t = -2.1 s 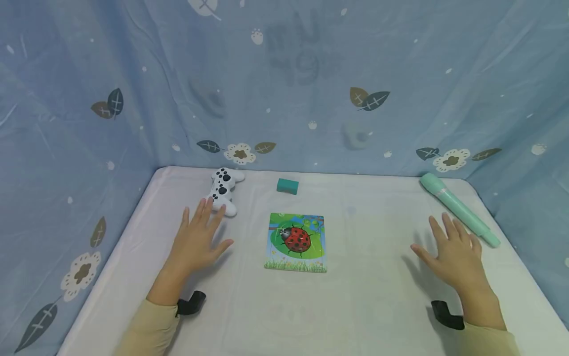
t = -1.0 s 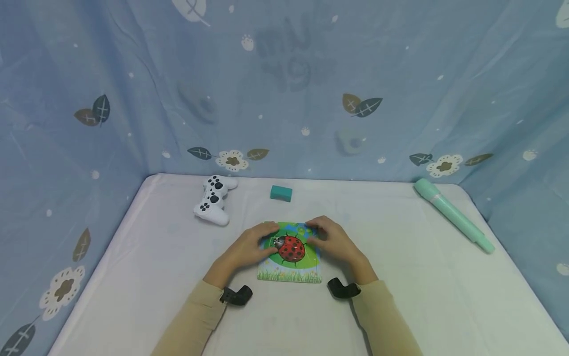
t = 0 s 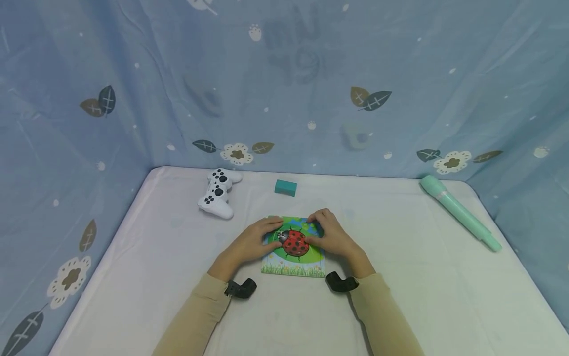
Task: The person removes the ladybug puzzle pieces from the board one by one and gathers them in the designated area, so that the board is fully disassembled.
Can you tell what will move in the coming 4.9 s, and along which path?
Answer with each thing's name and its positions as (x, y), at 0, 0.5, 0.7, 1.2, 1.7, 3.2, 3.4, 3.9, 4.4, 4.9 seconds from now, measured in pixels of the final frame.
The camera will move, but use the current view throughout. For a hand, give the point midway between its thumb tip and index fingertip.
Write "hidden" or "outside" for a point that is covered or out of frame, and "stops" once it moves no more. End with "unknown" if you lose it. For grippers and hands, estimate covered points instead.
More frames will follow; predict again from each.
blue and green corner puzzle piece: (309, 228) (309, 229) (309, 229) (310, 229) (311, 230) (375, 220) (393, 223) (402, 226) stops
right hand: (307, 232) (307, 232) (307, 232) (307, 234) (309, 232) (380, 219) (399, 222) (408, 227) (415, 221) (376, 215)

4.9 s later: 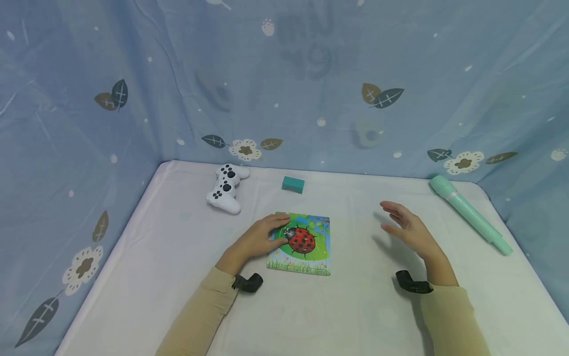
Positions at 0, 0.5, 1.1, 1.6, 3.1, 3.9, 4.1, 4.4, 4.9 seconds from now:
blue, green and red edge puzzle piece: (300, 225) (300, 225) (300, 225) (302, 224) (309, 220) (361, 212) (375, 216) (380, 218) (380, 219)
right hand: (384, 214) (326, 218) (311, 227) (308, 226) (316, 221) (370, 214) (384, 217) (389, 220) (389, 222)

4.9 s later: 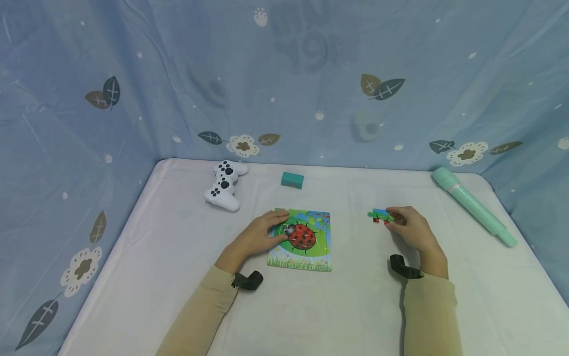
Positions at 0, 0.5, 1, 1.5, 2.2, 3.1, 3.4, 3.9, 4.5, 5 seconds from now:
right hand: (390, 217) (385, 213) (345, 214) (296, 227) (290, 230) (289, 230) (289, 230) (290, 230) (291, 222) (295, 220)

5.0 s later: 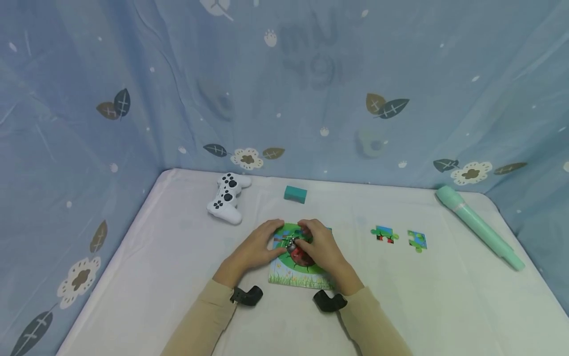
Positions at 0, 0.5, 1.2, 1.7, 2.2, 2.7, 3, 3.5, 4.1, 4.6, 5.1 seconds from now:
green corner puzzle piece with ladybug eye: (292, 233) (316, 227) (358, 229) stops
red and green edge puzzle piece: (316, 255) (316, 255) (316, 255) (316, 255) (316, 255) (316, 255) (316, 255) (318, 254) (319, 254) (319, 254) (326, 248)
right hand: (298, 234) (324, 227) (366, 227) (364, 228) (356, 224) (325, 249) (321, 254) (317, 257) (319, 257) (324, 256) (331, 252)

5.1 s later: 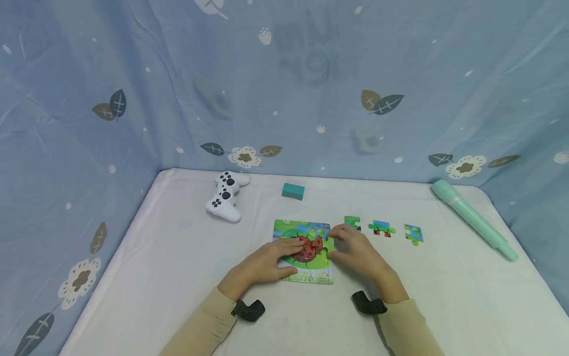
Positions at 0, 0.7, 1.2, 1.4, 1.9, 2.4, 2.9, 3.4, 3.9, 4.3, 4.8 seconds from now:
red and green edge puzzle piece: (324, 244) (393, 249) (413, 257) stops
right hand: (329, 248) (401, 253) (421, 261) (423, 261) (425, 259) (418, 250) (357, 253) (305, 245) stops

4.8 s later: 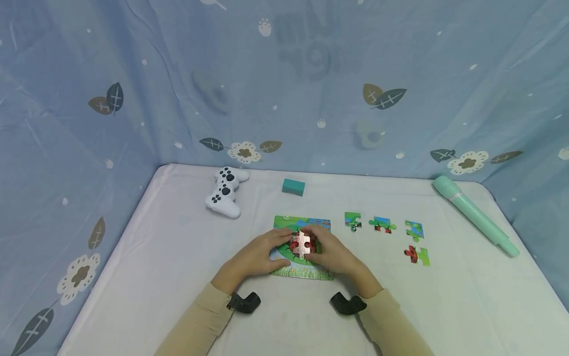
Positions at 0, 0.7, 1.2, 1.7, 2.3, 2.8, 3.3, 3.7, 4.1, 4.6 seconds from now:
red black-spotted puzzle piece: (304, 243) (305, 243) (328, 236) (378, 247) (385, 251) stops
right hand: (303, 244) (307, 246) (333, 238) (384, 248) (393, 253) (393, 250) (370, 250) (323, 247) (293, 245) (292, 247)

